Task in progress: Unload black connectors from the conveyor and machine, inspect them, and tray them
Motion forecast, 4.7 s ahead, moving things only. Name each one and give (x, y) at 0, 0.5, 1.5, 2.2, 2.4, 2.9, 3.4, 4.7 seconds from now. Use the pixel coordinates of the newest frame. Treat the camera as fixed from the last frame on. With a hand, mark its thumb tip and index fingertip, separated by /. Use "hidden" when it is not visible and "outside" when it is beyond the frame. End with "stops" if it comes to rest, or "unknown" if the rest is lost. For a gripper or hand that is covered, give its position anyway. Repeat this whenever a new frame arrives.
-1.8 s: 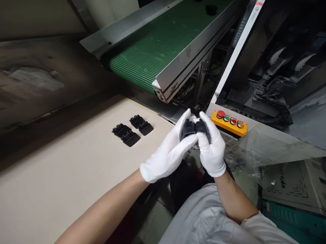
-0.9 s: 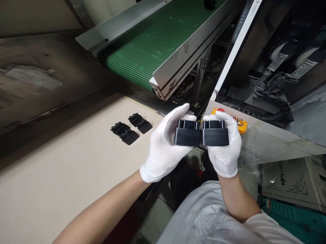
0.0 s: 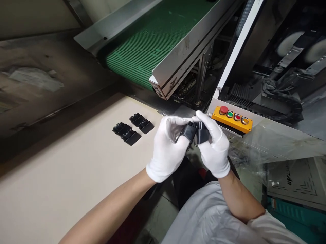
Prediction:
black plastic connector: (190, 133) (187, 125) (195, 144) (197, 151) (198, 151) (178, 124) (87, 119) (105, 126)
black plastic connector: (203, 132) (208, 123) (230, 144) (210, 169) (216, 164) (202, 147) (119, 105) (129, 116)
left hand: (194, 128)/(185, 125) (188, 125)/(190, 122) (203, 149)/(210, 138) (200, 149)/(212, 145) (204, 151)/(213, 146) (182, 132)/(179, 127) (104, 125)/(96, 123) (122, 129)/(121, 130)
right hand: (198, 132)/(197, 112) (207, 126)/(202, 111) (218, 141)/(215, 139) (207, 163)/(189, 155) (209, 160)/(195, 153) (197, 151)/(197, 140) (124, 112)/(123, 104) (139, 123)/(134, 121)

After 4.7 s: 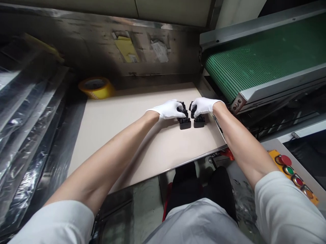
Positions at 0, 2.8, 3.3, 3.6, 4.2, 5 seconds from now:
black plastic connector: (182, 108) (184, 116) stops
black plastic connector: (194, 108) hidden hidden hidden hidden (198, 116)
black plastic connector: hidden outside outside outside outside (236, 177)
black plastic connector: hidden outside outside outside outside (277, 176)
left hand: (186, 116)/(182, 115) (284, 232)/(273, 219) outside outside outside (244, 179)/(233, 172)
right hand: (196, 118)/(192, 114) outside outside outside outside unknown

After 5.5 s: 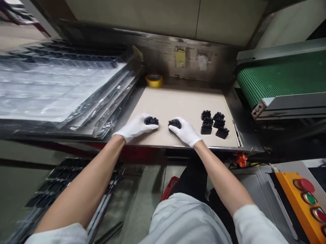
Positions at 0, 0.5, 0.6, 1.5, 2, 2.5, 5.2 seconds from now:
black plastic connector: (206, 129) (206, 129) (206, 129) outside hidden hidden hidden
black plastic connector: (222, 133) (222, 133) (223, 133) outside hidden hidden hidden
left hand: (162, 128)/(157, 128) (162, 126)/(160, 120) (196, 135)/(198, 127) unknown
right hand: (169, 127)/(172, 124) (213, 134)/(210, 125) (224, 137)/(225, 128) outside unknown

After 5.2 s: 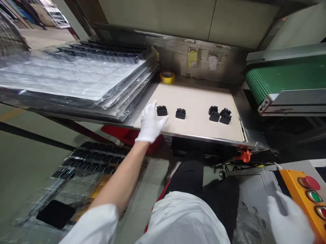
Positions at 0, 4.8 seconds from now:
left hand: (166, 118)/(160, 107) (164, 107)/(167, 94)

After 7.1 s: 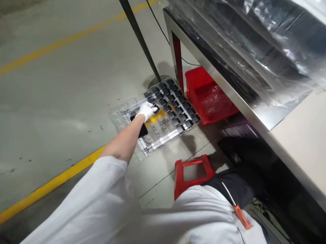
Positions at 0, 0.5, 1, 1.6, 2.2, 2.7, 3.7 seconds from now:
left hand: (160, 110)/(156, 108) (161, 108)/(160, 108) (230, 171)/(230, 163) outside outside outside outside

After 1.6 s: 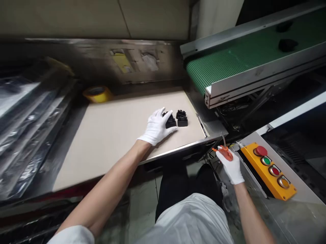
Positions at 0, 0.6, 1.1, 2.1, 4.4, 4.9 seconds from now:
black plastic connector: (171, 123) (172, 125) (170, 126) (171, 130) stops
black plastic connector: (182, 122) (182, 122) (183, 125) (187, 129) stops
orange-handled screwdriver: (225, 152) (214, 149) stops
black plastic connector: (288, 45) (288, 45) (288, 45) (288, 45) outside (257, 54)
black plastic connector: (284, 26) (284, 26) (284, 26) (284, 26) outside (215, 108)
left hand: (175, 128)/(171, 112) (178, 128)/(172, 123) (175, 127)/(171, 126) (167, 119)/(171, 116) unknown
right hand: (217, 153)/(219, 149) (221, 156)/(222, 151) (179, 127)/(175, 122) (184, 119)/(175, 118) outside unknown

